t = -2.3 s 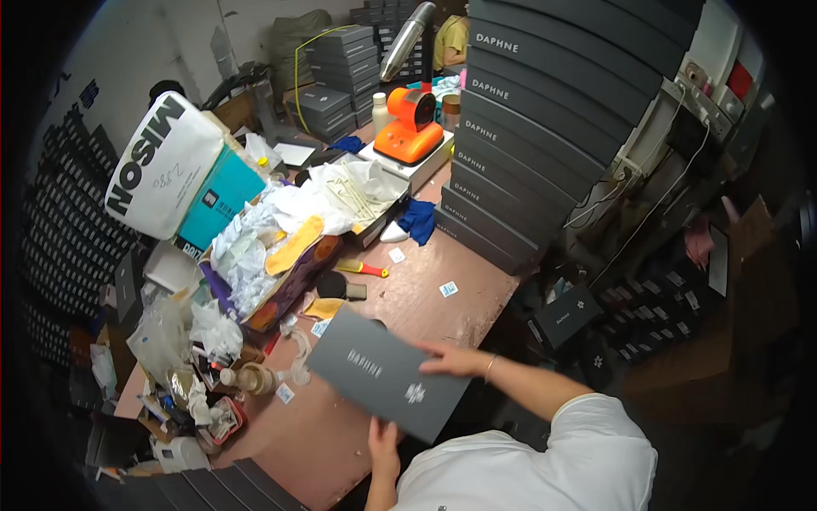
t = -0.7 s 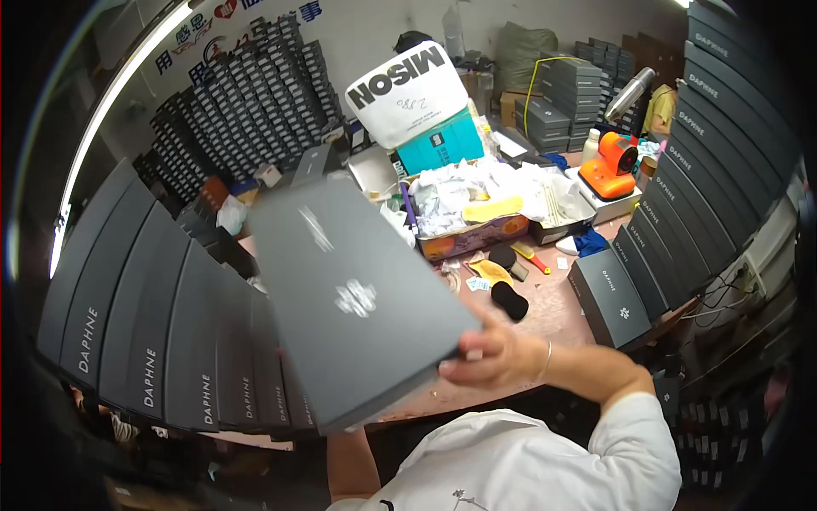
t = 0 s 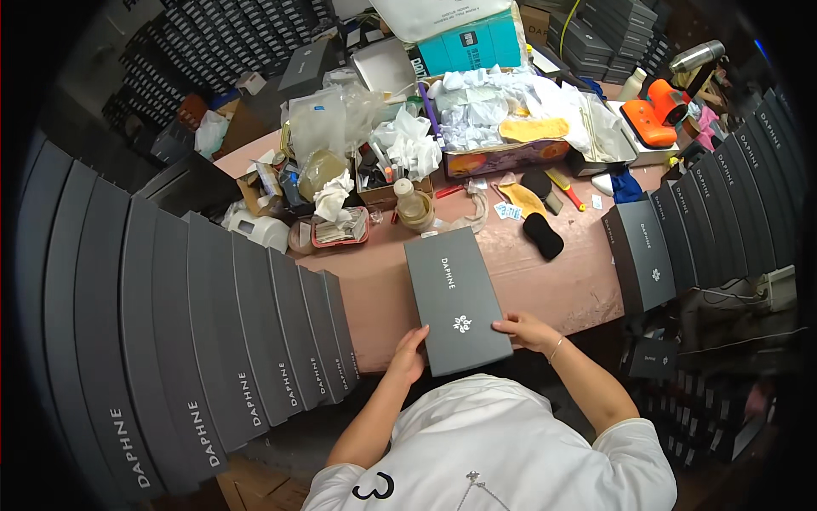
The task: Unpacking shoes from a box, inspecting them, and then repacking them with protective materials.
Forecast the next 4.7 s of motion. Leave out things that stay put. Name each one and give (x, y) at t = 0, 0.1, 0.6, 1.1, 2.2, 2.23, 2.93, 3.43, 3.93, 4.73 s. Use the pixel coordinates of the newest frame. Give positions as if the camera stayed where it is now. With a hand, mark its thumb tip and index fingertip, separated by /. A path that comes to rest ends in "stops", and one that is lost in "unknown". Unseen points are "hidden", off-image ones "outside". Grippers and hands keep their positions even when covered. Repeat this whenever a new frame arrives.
grey Daphne shoebox lid: (457, 299) (455, 297) (372, 315) stops
white ribbed foam sheet: hidden hidden (456, 308) (383, 317) (379, 309) (379, 309) (379, 309) (379, 309) (379, 309) (398, 307)
small white and blue packets: hidden hidden hidden (439, 285) (421, 344) (420, 343) (413, 343) (425, 340) (421, 332) (448, 303)
translucent white shoe bag: hidden hidden hidden hidden hidden hidden hidden (447, 280) (460, 288) (461, 293)
translucent white shoe bag: hidden hidden hidden (446, 317) (440, 294) (440, 294) (442, 301) (517, 262) (529, 266) (529, 266)
left hand: (427, 327)/(432, 325) (419, 325)/(419, 319) (388, 332)/(373, 312) (421, 332)/(404, 317) (411, 334)/(423, 319) (407, 333)/(422, 320) (397, 331)/(410, 323) (418, 335)/(429, 319) (433, 325)/(434, 313) (423, 316)/(416, 313)
right hand: (493, 321)/(495, 324) (491, 317)/(494, 322) (478, 327)/(484, 308) (459, 334)/(451, 292) (446, 325)/(447, 309) (445, 327)/(447, 313) (440, 345)/(449, 332) (523, 300)/(529, 291) (504, 295)/(498, 293) (481, 305)/(495, 270)

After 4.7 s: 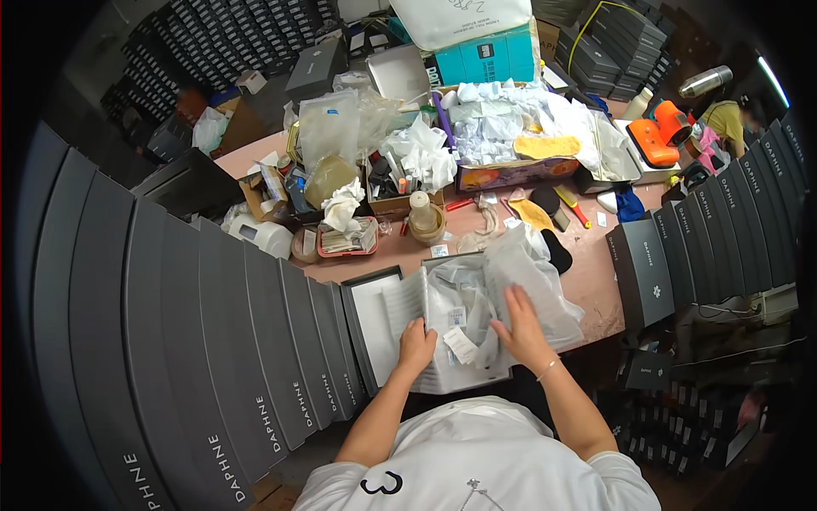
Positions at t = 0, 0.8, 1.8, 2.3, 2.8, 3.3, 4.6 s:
white ribbed foam sheet: (411, 322) (440, 308) (470, 300) stops
black pointed high-heel shoe: hidden hidden (449, 303) (475, 343) (454, 365) (432, 348) (429, 357)
translucent white shoe bag: (475, 309) (464, 299) (441, 288) (389, 266) (355, 284) stops
pale blue paper wad: hidden hidden hidden hidden hidden (432, 326) (439, 270)
left hand: (433, 330)/(425, 327) (465, 351)/(464, 340) (432, 311)/(443, 302) (294, 240)/(305, 233) (414, 309)/(435, 315) (408, 341)/(428, 338) (394, 345)/(429, 346)
right hand: (494, 321)/(508, 286) (463, 295)/(460, 263) (471, 367)/(472, 322) (508, 353)/(488, 326) (515, 362)/(489, 360) (433, 350)/(437, 324) (428, 343)/(430, 339)

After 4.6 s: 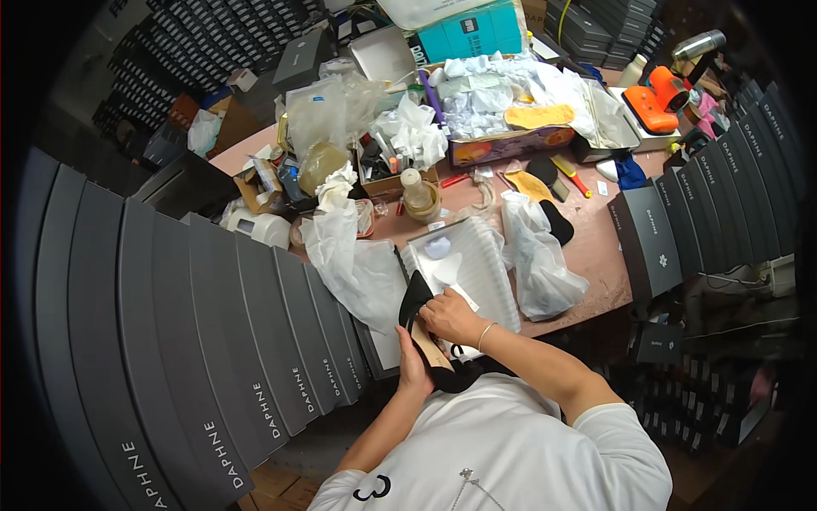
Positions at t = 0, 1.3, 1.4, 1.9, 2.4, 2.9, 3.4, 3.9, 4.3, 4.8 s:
black pointed high-heel shoe: (430, 336) (435, 338) (449, 342) (438, 342) (441, 336) (417, 333) (423, 329) (442, 341) (416, 320) (426, 312)
pale blue paper wad: (438, 247) (438, 247) (438, 247) (438, 247) (438, 247) (438, 247) (438, 247) (438, 247) (439, 245) (438, 302)
white teardrop toe insert: (448, 268) (448, 268) (448, 268) (448, 268) (459, 269) (402, 323) (403, 319) (403, 308) (403, 299) (412, 290)
thin white foam toe pad: hidden (438, 276) (438, 276) (438, 276) (435, 293) (432, 310) (438, 310) (430, 321) hidden hidden
left hand: (394, 326)/(430, 325) (405, 284)/(427, 288) (407, 283)/(429, 288) (402, 290)/(421, 296) (412, 332)/(442, 323) (416, 336)/(419, 329) (411, 323)/(419, 323) (435, 331)/(436, 323) (405, 315)/(410, 316) (411, 305)/(406, 302)
right hand: (429, 321)/(431, 318) (426, 388)/(419, 352) (416, 352)/(427, 333) (407, 353)/(425, 345) (468, 282)/(458, 268) (433, 323)/(431, 300) (449, 312)/(451, 303) (428, 312)/(413, 289) (441, 270)/(431, 249) (442, 312)/(449, 299)

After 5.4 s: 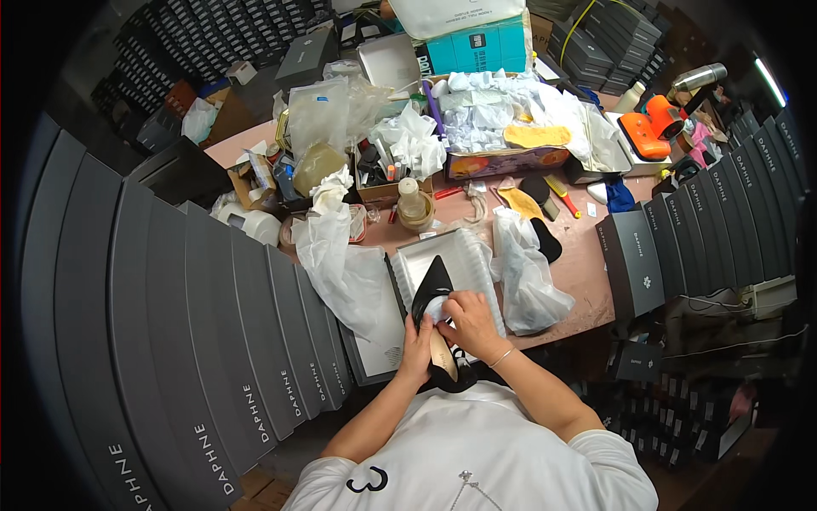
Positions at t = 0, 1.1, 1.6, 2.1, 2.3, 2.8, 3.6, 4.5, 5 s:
black pointed high-heel shoe: (439, 326) (416, 273) (461, 274) (438, 283) (444, 279) (475, 305) (486, 235) (461, 251) (478, 276)
black oval sponge: (548, 240) (548, 240) (548, 240) (548, 240) (548, 240) (548, 240) (548, 240) (469, 323) (557, 235)
pale blue paper wad: (437, 308) (418, 259) (448, 265) (442, 270) (439, 271) hidden hidden hidden hidden
left hand: (427, 313)/(429, 313) (411, 272)/(423, 271) (445, 319)/(443, 308) (437, 335)/(440, 323) (413, 312)/(420, 300) (380, 296)/(402, 296) (411, 271)/(423, 267) (420, 266)/(432, 271) (406, 280)/(455, 295)
right hand: (441, 324)/(448, 311) (434, 388)/(445, 322) (458, 367)/(455, 348) (456, 366)/(450, 356) (451, 371)/(456, 354) (507, 310)/(471, 311) (537, 263)/(538, 254) (472, 352)/(459, 329) (556, 255)/(559, 234)

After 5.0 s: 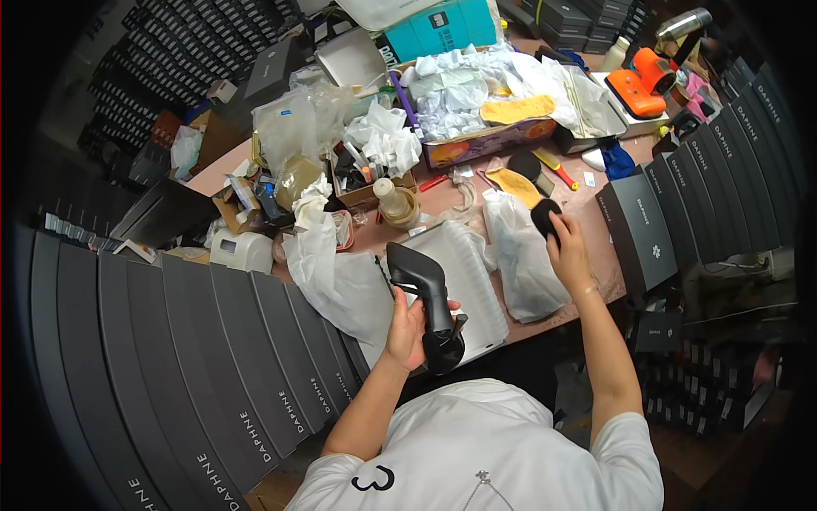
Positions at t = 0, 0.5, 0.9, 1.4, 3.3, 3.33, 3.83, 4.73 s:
black pointed high-heel shoe: (428, 300) (438, 298) (420, 279) stops
black pointed high-heel shoe: hidden hidden (542, 249) (474, 249) (440, 339) (440, 338) (445, 340) (447, 344)
translucent white shoe bag: (523, 259) (523, 259) (540, 246) (466, 255) (365, 296) stops
black oval sponge: (546, 218) (557, 231) stops
left hand: (391, 287)/(445, 295) (407, 289)/(455, 301) (470, 343)/(440, 297) (414, 314)/(419, 301) (411, 317)/(446, 315) (411, 317)/(446, 314) (415, 319)/(450, 317) (413, 324)/(449, 319)
right hand: (552, 237)/(552, 214) (525, 272)/(533, 251) (534, 285)/(540, 281) (475, 291)/(462, 266) (442, 331)/(435, 319) (441, 330)/(434, 317) (445, 334)/(435, 314) (446, 344)/(441, 294)

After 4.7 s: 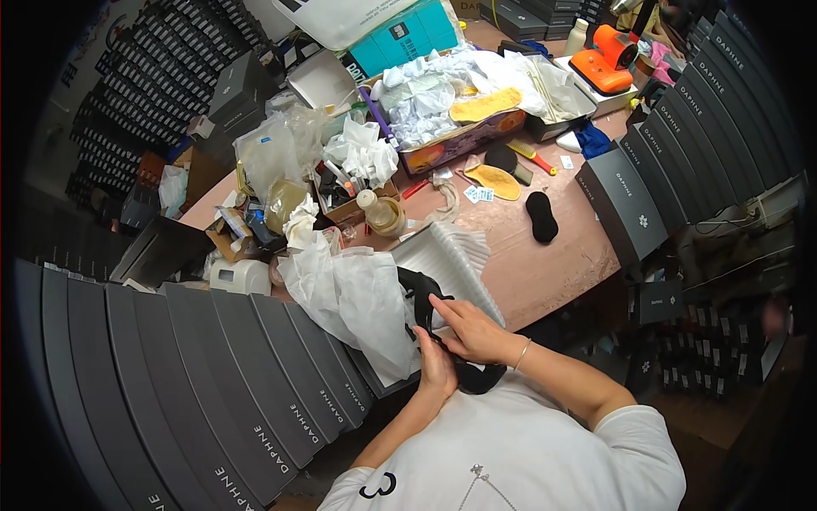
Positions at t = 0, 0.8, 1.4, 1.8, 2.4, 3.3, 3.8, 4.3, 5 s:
black pointed high-heel shoe: (448, 341) (442, 303) (437, 325) (438, 344) (438, 344) (430, 307) (444, 308) (433, 301) (459, 330)
white teardrop toe insert: hidden (434, 289) (418, 221) (418, 221) (418, 221) (428, 303) (425, 293) (420, 283) (412, 293)
thin white foam toe pad: hidden (462, 187) (462, 187) (462, 187) (462, 187) (462, 187) (462, 187) (446, 242) (437, 306)
left hand: (412, 326)/(447, 317) (411, 293)/(448, 292) (391, 318)/(419, 302) (385, 297)/(405, 300) (394, 294)/(409, 291) (404, 299)/(430, 291) (438, 310)/(439, 300) (418, 294)/(442, 288) (436, 317)/(460, 312)
right hand: (447, 341)/(435, 292) (448, 302)/(444, 291) (403, 323)/(409, 312) (392, 344)/(414, 335) (421, 349)/(428, 348) (435, 303)/(439, 293) (456, 248)/(454, 235) (461, 262)/(449, 239) (438, 295)/(419, 269)

